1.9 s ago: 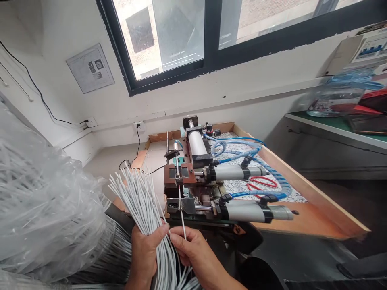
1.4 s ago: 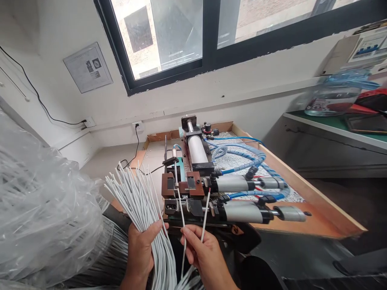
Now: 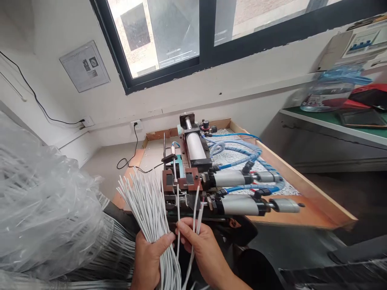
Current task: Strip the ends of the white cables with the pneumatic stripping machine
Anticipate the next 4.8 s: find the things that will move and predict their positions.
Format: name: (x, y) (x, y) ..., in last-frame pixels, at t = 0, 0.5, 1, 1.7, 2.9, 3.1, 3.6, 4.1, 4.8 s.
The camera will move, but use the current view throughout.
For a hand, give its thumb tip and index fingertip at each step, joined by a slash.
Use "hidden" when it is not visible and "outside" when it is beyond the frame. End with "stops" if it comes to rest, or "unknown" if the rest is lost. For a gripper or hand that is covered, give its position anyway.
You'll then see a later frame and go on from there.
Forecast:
bundle of white cables: (155, 227) (152, 224) (154, 232) (150, 231) (147, 230) (144, 231) (148, 236) (143, 235) (141, 225)
left hand: (172, 234)/(169, 227) (169, 228)/(164, 222) (171, 239)/(168, 234) (167, 237)/(163, 232) (163, 233)/(160, 231) (160, 229)/(158, 228) (165, 239)/(163, 234) (157, 234)/(156, 231) (153, 222)/(151, 220)
right hand: (179, 221)/(177, 230) (179, 212)/(177, 220) (179, 223)/(178, 233) (179, 220)/(180, 232) (182, 219)/(182, 231) (180, 235)/(183, 250) (167, 272)/(175, 283) (179, 261)/(182, 272) (179, 212)/(179, 221)

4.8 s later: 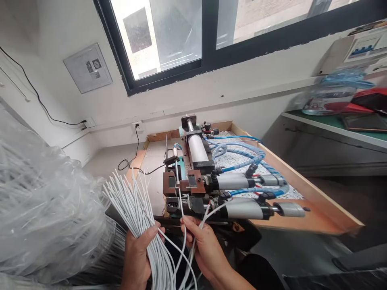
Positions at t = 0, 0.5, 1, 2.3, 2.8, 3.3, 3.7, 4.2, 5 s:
bundle of white cables: (144, 227) (150, 237) (164, 263) (150, 239) (158, 238) (151, 233) (155, 236) (149, 234) (150, 243)
single white cable: hidden hidden hidden (186, 224) (186, 223) (206, 216) (201, 216) (210, 218) (214, 222)
left hand: (157, 225)/(154, 223) (167, 240)/(162, 232) (185, 280)/(181, 275) (168, 243)/(164, 240) (179, 244)/(174, 238) (167, 233)/(164, 230) (175, 241)/(171, 236) (165, 236)/(161, 231) (169, 248)/(165, 246)
right hand: (183, 216)/(183, 225) (181, 232)/(177, 236) (189, 253)/(191, 264) (186, 228)/(180, 236) (174, 230)/(175, 243) (182, 221)/(183, 235) (175, 225)/(172, 233) (181, 219)/(183, 229) (183, 228)/(183, 239)

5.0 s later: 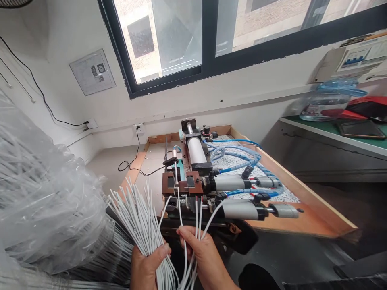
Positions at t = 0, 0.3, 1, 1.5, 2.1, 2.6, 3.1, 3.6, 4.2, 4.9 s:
bundle of white cables: (149, 240) (151, 241) (148, 246) (146, 249) (145, 246) (155, 235) (152, 229) (152, 223) (157, 225) (154, 234)
single white cable: (210, 221) (207, 220) (210, 233) (214, 234) hidden hidden hidden hidden hidden hidden
single white cable: hidden hidden hidden hidden hidden hidden (181, 217) (182, 211) (183, 213) (204, 226)
right hand: (180, 225)/(180, 237) (179, 220)/(179, 230) (179, 238)/(176, 245) (184, 241)/(181, 242) (182, 235)/(183, 247) (185, 240)/(179, 238) (180, 217)/(177, 223) (182, 211)/(179, 217) (177, 213)/(174, 221) (184, 226)/(181, 236)

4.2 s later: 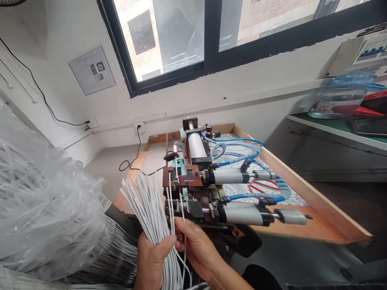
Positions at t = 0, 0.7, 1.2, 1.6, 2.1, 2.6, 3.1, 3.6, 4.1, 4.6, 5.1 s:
bundle of white cables: (157, 230) (154, 238) (152, 236) (153, 231) (153, 234) (156, 234) (151, 229) (148, 228) (147, 224) (151, 227) (149, 224)
single white cable: (183, 217) (205, 231) (206, 226) hidden hidden hidden hidden hidden hidden hidden hidden
left hand: (175, 235)/(172, 228) (172, 244)/(168, 239) (168, 239)/(166, 235) (167, 234)/(165, 230) (167, 236)/(165, 235) (173, 241)/(170, 233) (166, 233)/(163, 232) (161, 226)/(159, 226) (161, 222)/(158, 220) (166, 228)/(162, 220) (164, 222)/(161, 215)
right hand: (177, 217)/(174, 226) (184, 231)/(182, 241) (182, 227)/(180, 238) (180, 218)/(179, 228) (182, 227)/(183, 239) (173, 228)/(172, 236) (181, 219)/(179, 228) (179, 235)/(180, 246) (182, 219)/(183, 230) (178, 233)/(176, 239) (183, 224)/(182, 229)

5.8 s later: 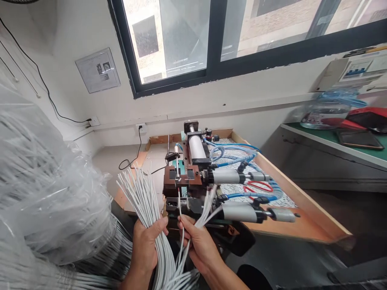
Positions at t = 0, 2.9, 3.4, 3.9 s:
bundle of white cables: (151, 219) (155, 227) (167, 203) (166, 192)
red-handled scissors: (258, 188) hidden (239, 216) (217, 194)
left hand: (166, 219)/(163, 216) (172, 229)/(168, 222) (184, 206)/(178, 198) (180, 194)/(175, 190)

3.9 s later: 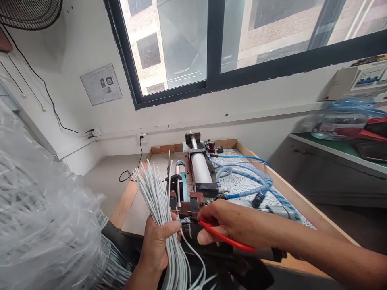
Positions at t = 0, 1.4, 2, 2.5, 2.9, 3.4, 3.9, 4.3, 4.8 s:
bundle of white cables: (163, 219) (151, 248) (144, 248) (145, 240) (146, 244) (147, 242) (150, 242) (149, 241) (147, 236)
red-handled scissors: (221, 234) (256, 224) stops
single white cable: hidden hidden (184, 258) (183, 239) (182, 241) (184, 241) (189, 256) (197, 267) (210, 247)
left hand: (179, 223)/(174, 217) (167, 248)/(163, 240) (159, 245)/(155, 240) (160, 237)/(155, 232) (162, 239)/(157, 234) (164, 240)/(159, 234) (166, 241)/(162, 235) (166, 238)/(161, 235) (160, 231)/(157, 229)
right hand: (199, 237)/(218, 239) (270, 231)/(267, 241) (184, 267)/(180, 271) (184, 243)/(180, 247) (182, 243)/(180, 245) (185, 243)/(181, 248) (178, 264)/(170, 267) (179, 276)/outside (186, 247)/(182, 260)

